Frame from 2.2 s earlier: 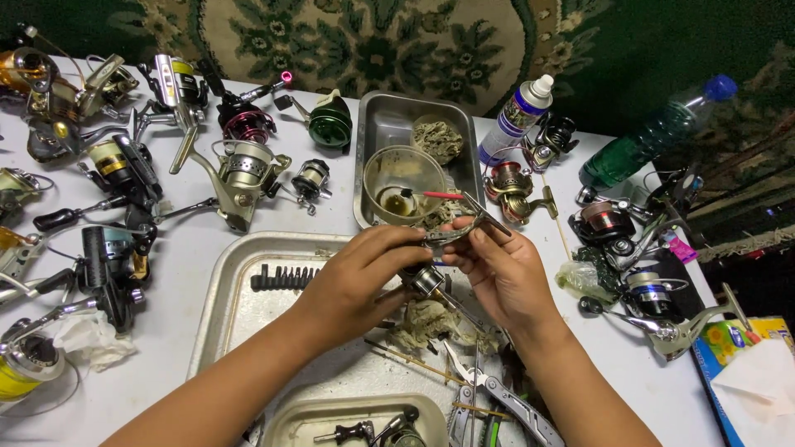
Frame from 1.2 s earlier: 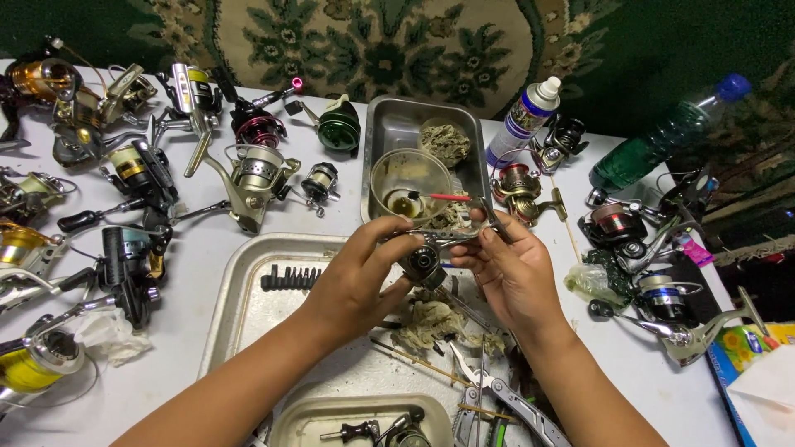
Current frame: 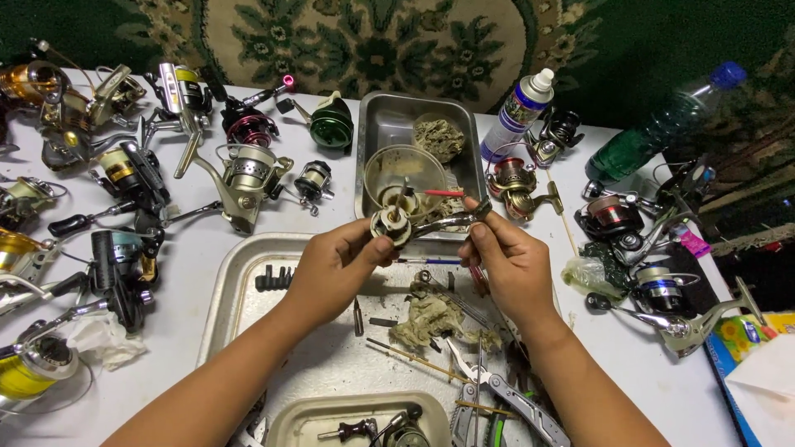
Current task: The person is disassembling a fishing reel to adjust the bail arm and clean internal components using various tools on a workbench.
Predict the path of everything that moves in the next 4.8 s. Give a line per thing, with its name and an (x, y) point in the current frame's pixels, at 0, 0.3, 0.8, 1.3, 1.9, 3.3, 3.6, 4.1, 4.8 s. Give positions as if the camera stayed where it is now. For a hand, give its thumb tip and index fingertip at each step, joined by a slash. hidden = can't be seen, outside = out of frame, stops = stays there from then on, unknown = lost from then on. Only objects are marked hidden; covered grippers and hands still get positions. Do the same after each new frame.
dark fishing reel body with bare shaft: (407, 227) (401, 231) (397, 245) (396, 245) (394, 225) (327, 185) (326, 183) stops
crumpled greasy rag: (430, 319) (430, 319) (430, 319) (430, 319) (430, 319) (478, 279) (453, 307) (419, 296) (444, 318)
left hand: (386, 239)/(394, 225) (374, 223)/(386, 251) (375, 225)/(376, 273) (378, 225)/(381, 275) (391, 250)/(387, 241) (334, 204)/(340, 195) (335, 203)/(339, 194) (334, 202)/(337, 188) (330, 200)/(335, 184)
right hand: (478, 228)/(470, 202) (473, 230)/(463, 217) (473, 233)/(459, 234) (475, 232)/(465, 239) (468, 233)/(463, 231) (502, 273)/(482, 260) (472, 302)/(468, 293) (433, 307)/(409, 309) (447, 306)/(438, 290)

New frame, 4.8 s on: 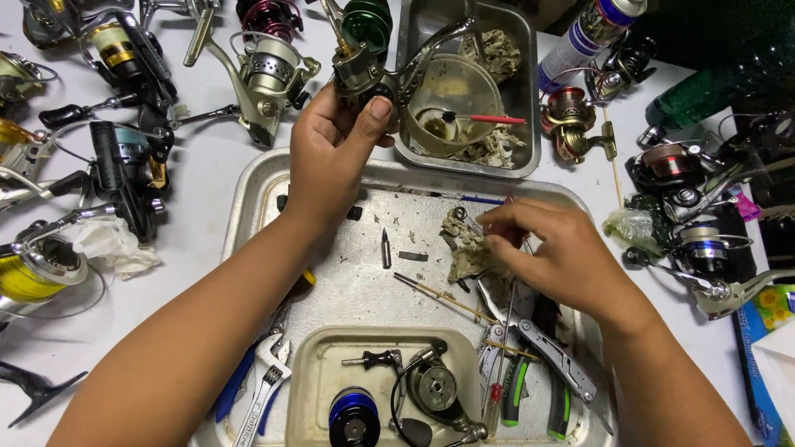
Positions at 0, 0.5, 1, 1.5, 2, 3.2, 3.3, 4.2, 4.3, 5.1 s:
dark fishing reel body with bare shaft: (371, 77) (372, 82) (366, 80) (363, 85) (363, 86) (292, 190) (298, 193) (305, 195) (302, 195) (297, 192)
left hand: (384, 104)/(384, 87) (389, 102)/(385, 106) (382, 100)/(380, 107) (381, 101)/(377, 107) (381, 102)/(377, 109) (302, 210)/(275, 197) (314, 215)/(283, 200) (317, 224)/(277, 194) (312, 224)/(276, 195) (307, 217)/(267, 193)
right hand: (489, 245)/(480, 228) (511, 246)/(512, 229) (511, 254)/(520, 241) (515, 247)/(518, 227) (527, 241)/(527, 229) (538, 237)/(538, 222) (538, 236)/(537, 221) (535, 237)/(534, 223) stops

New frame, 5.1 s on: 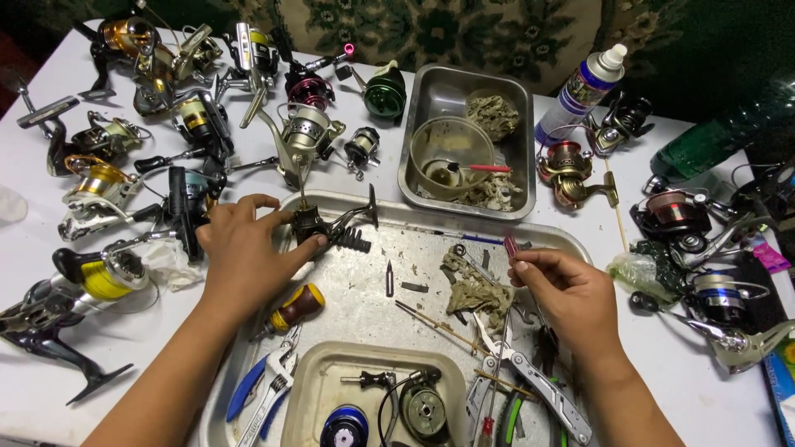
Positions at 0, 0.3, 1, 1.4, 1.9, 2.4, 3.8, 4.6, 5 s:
dark fishing reel body with bare shaft: (317, 226) (317, 226) (321, 224) (336, 187) stops
small red-handled brush: (481, 168) (481, 168) (481, 168) (481, 168) (481, 168) (481, 168) (488, 167) (491, 163) (524, 138)
thin wire ring: hidden hidden hidden hidden (507, 211) (450, 140) (440, 153) (441, 152) (452, 139)
left hand: (319, 244)/(290, 224) (316, 245)/(290, 225) (314, 247)/(286, 210) (447, 211)/(457, 189) (503, 211)/(510, 199) (432, 152)/(433, 135) (417, 184)/(429, 176) (419, 177)/(431, 168) (431, 155)/(440, 144)
right hand: (517, 267)/(516, 257) (519, 268)/(518, 255) (518, 264)/(518, 252) (523, 250)/(529, 244) (510, 217)/(508, 212) (525, 237)/(528, 206) (497, 171)/(492, 165) (504, 167)/(498, 161) (538, 143)/(556, 129)

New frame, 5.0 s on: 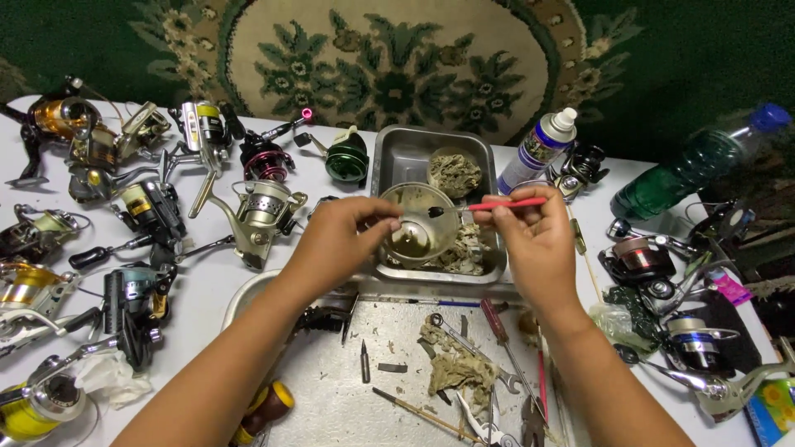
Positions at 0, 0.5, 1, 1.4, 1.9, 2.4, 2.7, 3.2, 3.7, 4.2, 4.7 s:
small red-handled brush: (488, 205) (500, 189) (479, 205) (481, 212) (489, 210) (465, 222) (466, 219) (474, 217) (469, 222) stops
thin wire ring: (416, 214) (431, 189) (433, 196) (437, 197) (432, 197) (422, 205) stops
left hand: (396, 232)/(404, 219) (417, 196)/(414, 184) (417, 203)/(412, 183) (422, 208)/(414, 184) (417, 208)/(415, 187) (414, 217)/(417, 162) (414, 215)/(395, 137) (414, 216)/(391, 136) (414, 221)/(397, 143) (414, 199)/(412, 190) (413, 203)/(416, 200)
right hand: (502, 213)/(518, 198) (519, 195)/(539, 193) (482, 211)/(500, 211) (484, 217)/(500, 219) (492, 216)/(507, 220) (466, 226)/(476, 230) (471, 225)/(476, 229) (474, 221)/(483, 226) (469, 225)/(480, 230) (478, 228)/(491, 239) (471, 232)/(484, 242)

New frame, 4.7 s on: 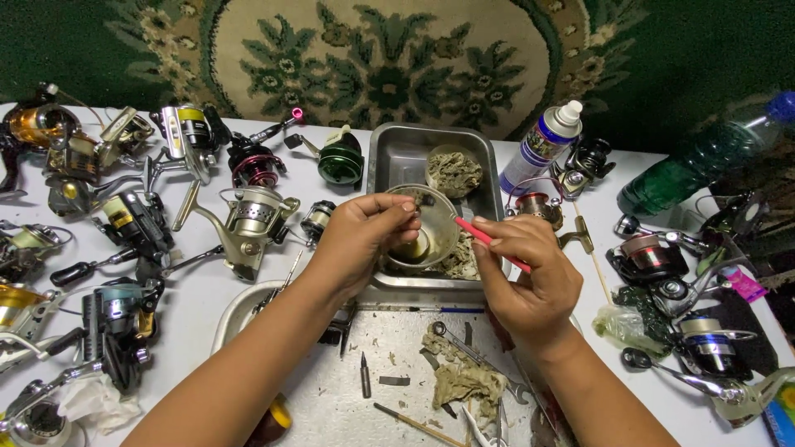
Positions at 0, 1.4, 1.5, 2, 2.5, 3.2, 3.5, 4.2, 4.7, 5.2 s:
small red-handled brush: (476, 232) (467, 218) (467, 218) (466, 220) (464, 222) stops
left hand: (411, 207)/(414, 202) (413, 210)/(413, 185) (415, 213)/(415, 188) (414, 212)/(412, 183) stops
right hand: (473, 239)/(488, 251) (477, 222)/(469, 216) (478, 221)/(470, 215) (477, 225)/(468, 221) (471, 223)/(464, 217) (464, 233)/(466, 218) (462, 230)/(463, 224) (462, 229)/(461, 223) (460, 234)/(462, 220) (466, 229)/(462, 226)

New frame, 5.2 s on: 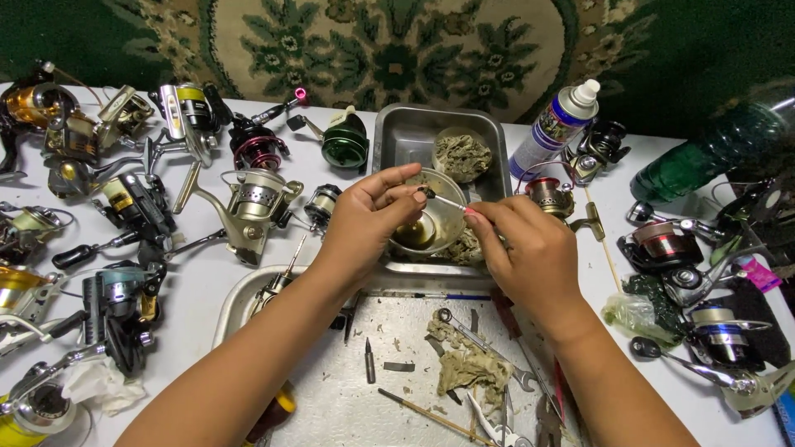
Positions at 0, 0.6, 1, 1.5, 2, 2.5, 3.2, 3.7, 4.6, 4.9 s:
small red-handled brush: (470, 211) (471, 211) (474, 212) (473, 214) (472, 215) (474, 213) (486, 207) (474, 209) (518, 194) (504, 188)
left hand: (419, 200)/(414, 168) (423, 202)/(418, 171) (425, 201)/(420, 171) (427, 200)/(422, 171) (428, 202)/(423, 173) (422, 198)/(422, 172) (421, 197)/(414, 163) (411, 204)/(400, 137) (414, 201)/(425, 193) (419, 204)/(432, 196)
right hand: (473, 213)/(468, 211) (473, 213)/(472, 206) (468, 218)/(471, 205) (477, 214)/(472, 215) (471, 217)/(469, 217) (477, 211)/(474, 211) (488, 207)/(489, 198) (477, 214)/(476, 208) (527, 203)/(518, 192) (507, 197)/(504, 188)

